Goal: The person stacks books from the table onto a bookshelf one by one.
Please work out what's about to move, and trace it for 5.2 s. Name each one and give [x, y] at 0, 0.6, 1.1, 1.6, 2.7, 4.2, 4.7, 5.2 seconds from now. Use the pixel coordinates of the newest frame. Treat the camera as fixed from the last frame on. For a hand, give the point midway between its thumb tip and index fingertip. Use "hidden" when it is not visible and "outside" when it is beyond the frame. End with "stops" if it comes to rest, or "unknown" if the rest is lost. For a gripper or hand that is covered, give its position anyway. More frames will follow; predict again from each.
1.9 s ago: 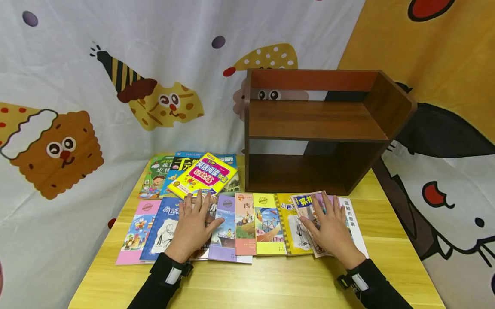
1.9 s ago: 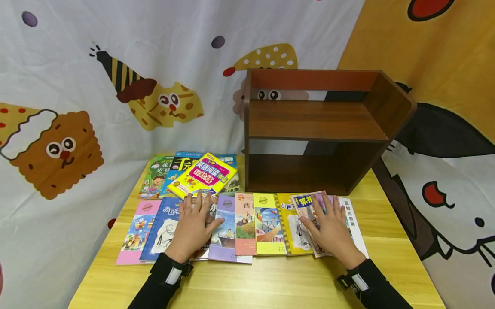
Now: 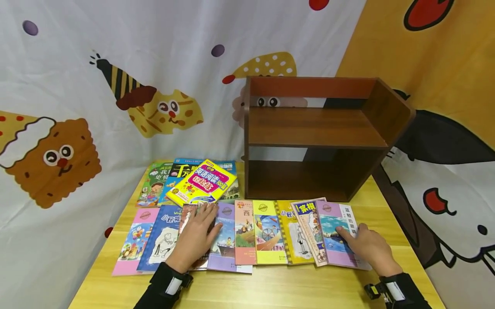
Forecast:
lilac and white book with sea illustration: [343, 233] [342, 230] [337, 220] [300, 213] [286, 187] [318, 144] [319, 142] [317, 133]
left hand: [222, 217] [224, 219] [227, 216] [261, 196] [266, 180] [290, 145] [290, 153] [289, 144]
right hand: [355, 231] [360, 226] [358, 215] [323, 208] [326, 196] [357, 146] [353, 154] [349, 142]

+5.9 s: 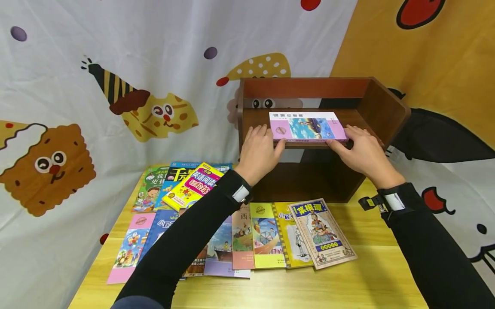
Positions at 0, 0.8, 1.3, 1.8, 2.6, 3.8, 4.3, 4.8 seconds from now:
yellow and magenta English workbook: [194, 188] [194, 188] [194, 188] [201, 187] [203, 183] [201, 162] [256, 187] [267, 194]
left hand: [280, 138] [267, 181] [223, 196] [191, 177] [193, 182] [189, 163] [241, 185] [242, 182]
right hand: [339, 134] [334, 182] [307, 227] [304, 227] [301, 227] [297, 216] [276, 209] [292, 210]

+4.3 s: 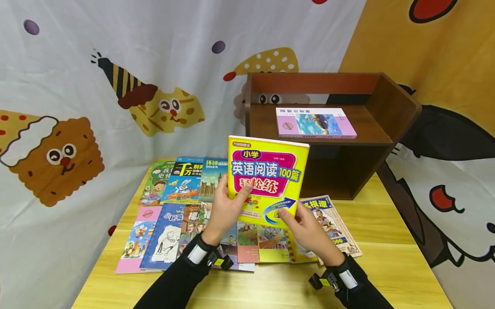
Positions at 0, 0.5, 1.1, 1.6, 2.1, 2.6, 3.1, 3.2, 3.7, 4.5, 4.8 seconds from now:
yellow and magenta English workbook: [266, 180] [276, 188] [278, 201] [279, 198] [290, 178] [297, 189] [302, 191] [303, 191] [303, 197] [302, 187] [299, 182]
left hand: [248, 180] [248, 177] [265, 185] [262, 180] [256, 171] [265, 181] [278, 184] [279, 184] [278, 194] [280, 200] [280, 199]
right hand: [282, 204] [298, 206] [306, 211] [314, 200] [329, 198] [336, 200] [339, 192] [340, 192] [334, 198] [329, 199] [328, 193]

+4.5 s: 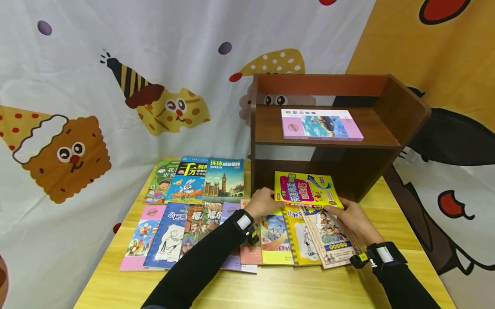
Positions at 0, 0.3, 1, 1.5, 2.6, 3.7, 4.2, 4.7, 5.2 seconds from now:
yellow and magenta English workbook: [307, 189] [304, 183] [301, 179] stops
beige illustrated book with blue title: [329, 233] [329, 233] [329, 233] [329, 233] [326, 231] [304, 216] [296, 215] [292, 189] [295, 178]
left hand: [284, 202] [284, 201] [281, 198] [281, 192] [267, 215] [288, 191] [286, 190] [273, 175] [265, 169]
right hand: [333, 201] [333, 195] [327, 193] [334, 190] [341, 216] [324, 190] [317, 192] [336, 184] [332, 187]

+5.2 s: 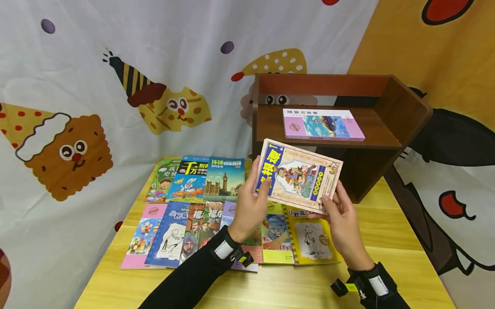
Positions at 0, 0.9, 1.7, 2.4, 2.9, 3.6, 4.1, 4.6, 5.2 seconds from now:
beige illustrated book with blue title: [298, 176] [327, 140] [329, 138] [324, 125] [322, 122] stops
left hand: [266, 169] [290, 138] [295, 144] [294, 134] [297, 135] [296, 135] [286, 135] [269, 179] [220, 175]
right hand: [334, 186] [372, 144] [367, 149] [357, 136] [355, 130] [353, 132] [373, 137] [325, 195] [315, 217]

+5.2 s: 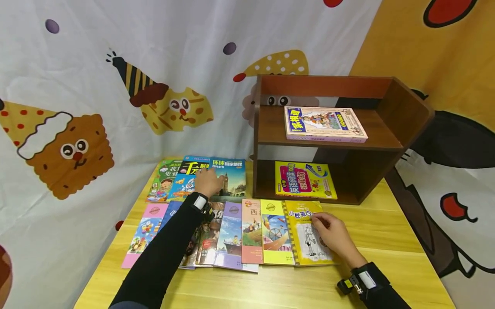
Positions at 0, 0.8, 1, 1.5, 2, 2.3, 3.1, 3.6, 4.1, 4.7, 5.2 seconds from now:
teal geography book with Big Ben cover: [227, 179] [230, 176] [232, 173] [226, 164] [211, 142] [214, 140] [271, 174] [280, 177] [290, 179] [279, 195] [279, 198]
left hand: [221, 175] [221, 177] [218, 169] [212, 157] [202, 142] [205, 143] [260, 172] [267, 176] [252, 168] [257, 172] [264, 175]
right hand: [316, 218] [313, 221] [313, 221] [312, 220] [313, 217] [315, 209] [293, 201] [301, 204] [313, 197] [313, 198] [313, 194]

